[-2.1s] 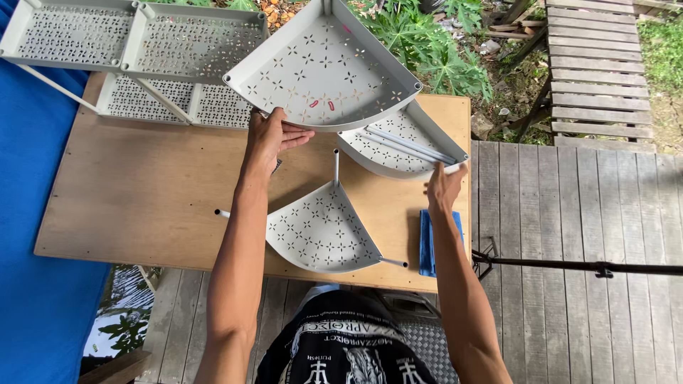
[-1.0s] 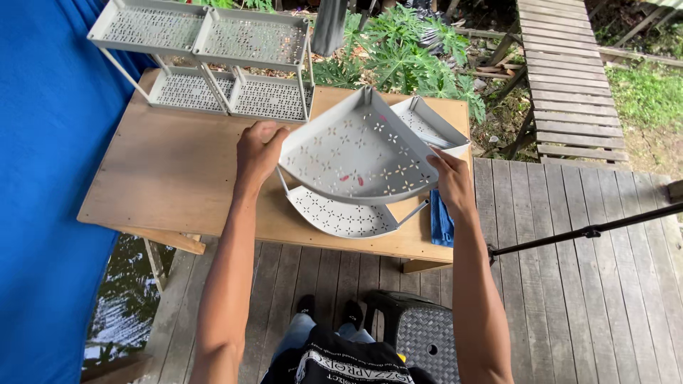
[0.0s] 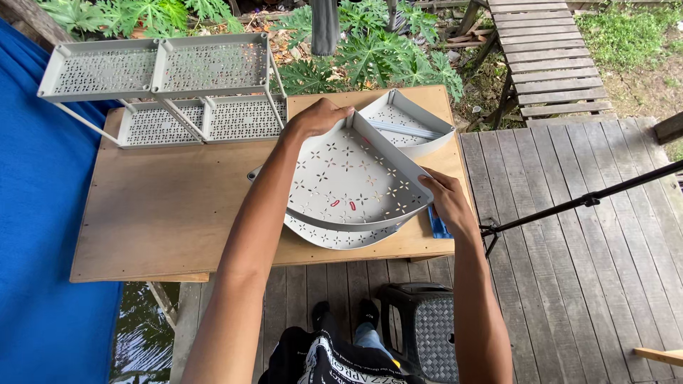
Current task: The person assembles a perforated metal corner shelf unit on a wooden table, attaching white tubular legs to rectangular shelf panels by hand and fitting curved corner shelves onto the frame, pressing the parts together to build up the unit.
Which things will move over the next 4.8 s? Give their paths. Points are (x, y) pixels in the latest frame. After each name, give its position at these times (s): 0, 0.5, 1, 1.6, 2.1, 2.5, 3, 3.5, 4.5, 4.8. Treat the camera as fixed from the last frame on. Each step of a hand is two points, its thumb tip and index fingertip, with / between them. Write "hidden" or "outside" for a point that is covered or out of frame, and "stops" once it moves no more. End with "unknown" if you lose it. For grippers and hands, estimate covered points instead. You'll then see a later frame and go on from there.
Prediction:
left hand: (356, 108)/(345, 116) (353, 109)/(336, 123) (352, 110)/(348, 111) (349, 112)/(345, 114) (304, 112)/(302, 124) (246, 181)/(261, 171) (248, 177)/(266, 164) (253, 171)/(268, 171) (250, 170)/(257, 171) (248, 171)/(259, 167)
right hand: (423, 179)/(419, 172) (419, 178)/(415, 170) (420, 177)/(415, 167) (420, 178)/(414, 170) (421, 174)/(413, 165) (418, 172)/(410, 163) stops

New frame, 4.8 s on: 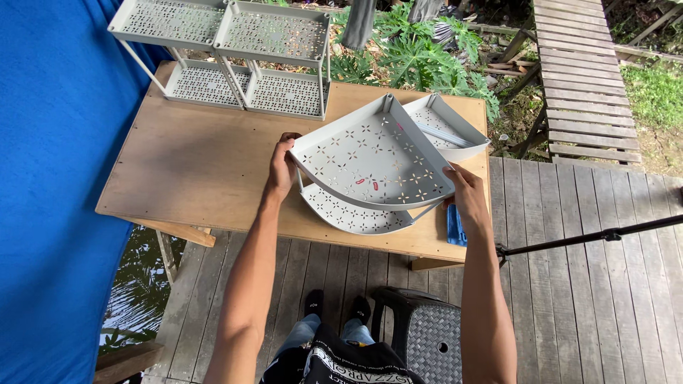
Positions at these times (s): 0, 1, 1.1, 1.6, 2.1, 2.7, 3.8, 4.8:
left hand: (289, 140)/(299, 139) (440, 207)/(463, 184) (441, 208)/(462, 185) (434, 200)/(454, 181) (430, 199)/(457, 173) (431, 162)/(420, 120) (367, 89)/(361, 85) (305, 154)/(301, 146)
right hand: (448, 169)/(441, 162) (440, 209)/(436, 202) (440, 211)/(435, 202) (440, 207)/(437, 199) (437, 208)/(438, 199) (466, 167)/(456, 157) (408, 123)/(410, 132) (446, 187)/(435, 173)

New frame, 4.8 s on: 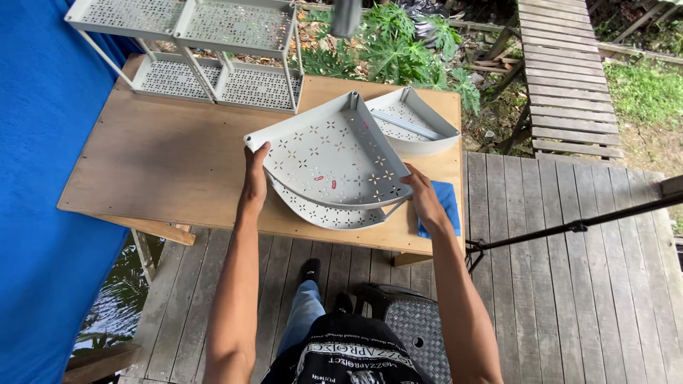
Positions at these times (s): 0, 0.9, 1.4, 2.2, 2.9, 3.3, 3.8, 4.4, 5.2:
grey corner tray with red marks: (331, 157) (555, 86) (549, 28) (497, 37) (436, 55) (396, 56) (379, 48) stops
grey corner tray with three legs: (329, 210) (474, 147) (475, 80) (457, 95) (407, 115) (375, 116) (362, 108) stops
grey perforated corner tray: (412, 123) (412, 123) (402, 124) (404, 122) (351, 158) (345, 168) (350, 164) (347, 164) (361, 185)
grey perforated corner tray: hidden hidden hidden hidden (386, 134) (363, 146) (327, 149) (339, 157) (339, 157)
white tubular leg: (407, 125) (407, 125) (410, 125) (409, 122) (352, 163) (343, 173) (347, 169) (352, 163) (366, 194)
white tubular leg: (404, 127) (404, 127) (407, 127) (406, 123) (350, 165) (340, 175) (344, 171) (344, 168) (362, 196)
white tubular leg: (402, 129) (402, 129) (405, 128) (404, 124) (346, 166) (337, 176) (342, 173) (341, 170) (358, 197)
left hand: (265, 147)/(263, 139) (373, 135)/(362, 143) (383, 130)/(369, 137) (357, 113)/(357, 110) (307, 141)/(308, 132) (300, 149)/(301, 143) (304, 152)/(303, 147) (298, 158)/(290, 157) (300, 175)/(285, 177)
right hand: (409, 180)/(399, 166) (652, 149)/(640, 146) (604, 102)/(598, 102) (555, 83)/(547, 87) (488, 94)/(480, 97) (456, 87)/(446, 91) (437, 76)/(425, 85) (412, 145)/(404, 145) (405, 186)/(405, 187)

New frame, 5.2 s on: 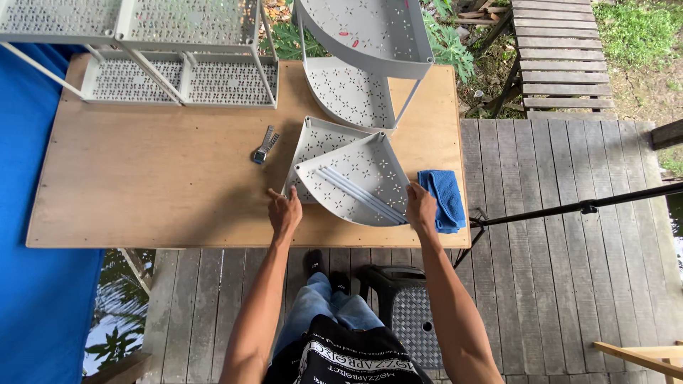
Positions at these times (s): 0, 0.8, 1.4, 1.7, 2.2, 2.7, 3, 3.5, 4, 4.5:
grey perforated corner tray: (357, 181) (238, 168) (197, 181) (200, 182) (195, 189) stops
white tubular leg: (365, 193) (240, 178) (161, 184) (160, 181) (212, 163) (375, 138) (432, 117) (411, 113) (404, 111) (398, 109)
white tubular leg: (361, 196) (237, 182) (159, 187) (160, 183) (207, 160) (338, 133) (343, 119) (343, 125) (342, 122) (310, 93)
white tubular leg: (356, 198) (242, 185) (181, 194) (184, 188) (224, 162) (332, 138) (331, 129) (332, 137) (331, 134) (303, 108)
left hand: (291, 182)/(274, 183) (205, 196)/(196, 181) (157, 199)/(156, 191) (163, 198)/(156, 194) (236, 173)/(241, 173) (346, 153)/(345, 153) (349, 136)/(347, 134) (348, 144)/(346, 142) (349, 143)/(347, 142) (320, 122)/(319, 118)
right hand: (407, 182)/(406, 181) (295, 168)/(294, 160) (204, 203)/(203, 187) (199, 199)/(204, 193) (242, 188)/(242, 182) (371, 164)/(369, 156) (408, 132)/(410, 130) (395, 130)/(396, 127) (391, 134)/(392, 129) (325, 142)/(322, 140)

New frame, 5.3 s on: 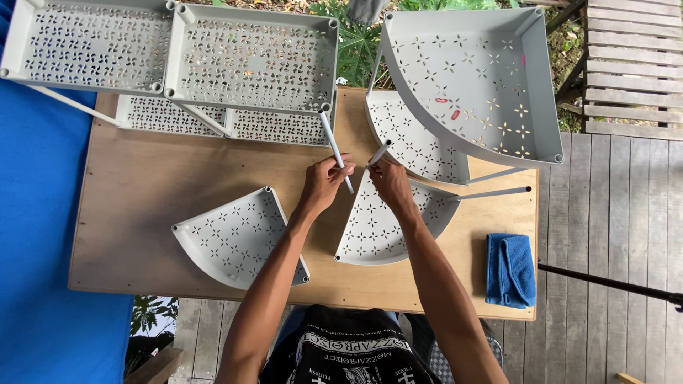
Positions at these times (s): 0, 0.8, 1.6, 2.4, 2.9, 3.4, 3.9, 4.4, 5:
grey perforated corner tray: (237, 239) (237, 239) (237, 239) (237, 239) (246, 231) (240, 226) (212, 228) (436, 196) (511, 197)
white tubular leg: (336, 153) (332, 193) (338, 241) (341, 261) stops
left hand: (350, 168)/(349, 156) (350, 201)/(348, 188) (343, 247)/(343, 235) (339, 260)/(331, 240) (245, 278)/(240, 262) (237, 283)/(237, 278) (137, 272)/(141, 239) (340, 223)/(351, 213) (352, 276)/(356, 248)
right hand: (370, 170)/(371, 163) (357, 217)/(354, 202) (340, 254)/(333, 246) (346, 263)/(345, 253) (299, 272)/(298, 243) (255, 277)/(250, 264) (272, 292)/(268, 286) (450, 289)/(481, 285) (547, 286)/(618, 259)

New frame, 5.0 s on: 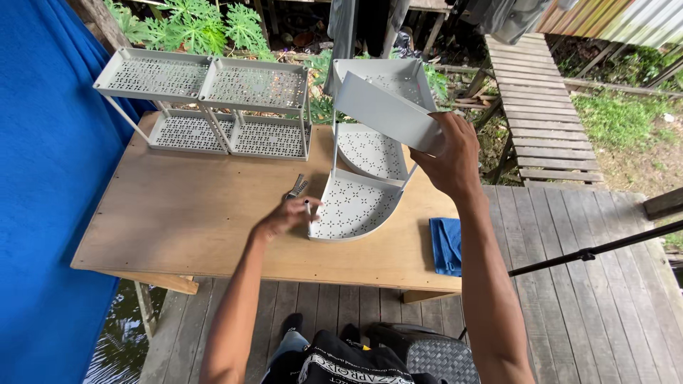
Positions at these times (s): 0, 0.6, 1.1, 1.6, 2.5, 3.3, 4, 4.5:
grey perforated corner tray: (390, 112) (357, 113) (342, 104) (339, 100) (339, 122) (347, 154) stops
white tubular leg: (335, 147) (335, 147) (335, 147) (335, 147) (323, 161) hidden hidden hidden
white tubular leg: (308, 217) (283, 211) stops
left hand: (317, 221)/(321, 208) (288, 211)/(292, 202) (284, 166)/(295, 164) (327, 140)/(319, 119) (300, 106)/(314, 112) (330, 113)/(327, 119) (295, 127)/(296, 132) (277, 176)/(287, 176)
right hand: (412, 150)/(429, 115) (379, 151)/(397, 115) (364, 139)/(377, 101) (360, 136)/(373, 98) (354, 153)/(354, 119) (348, 200)/(351, 190) (341, 203)/(339, 198) (339, 205)/(340, 198)

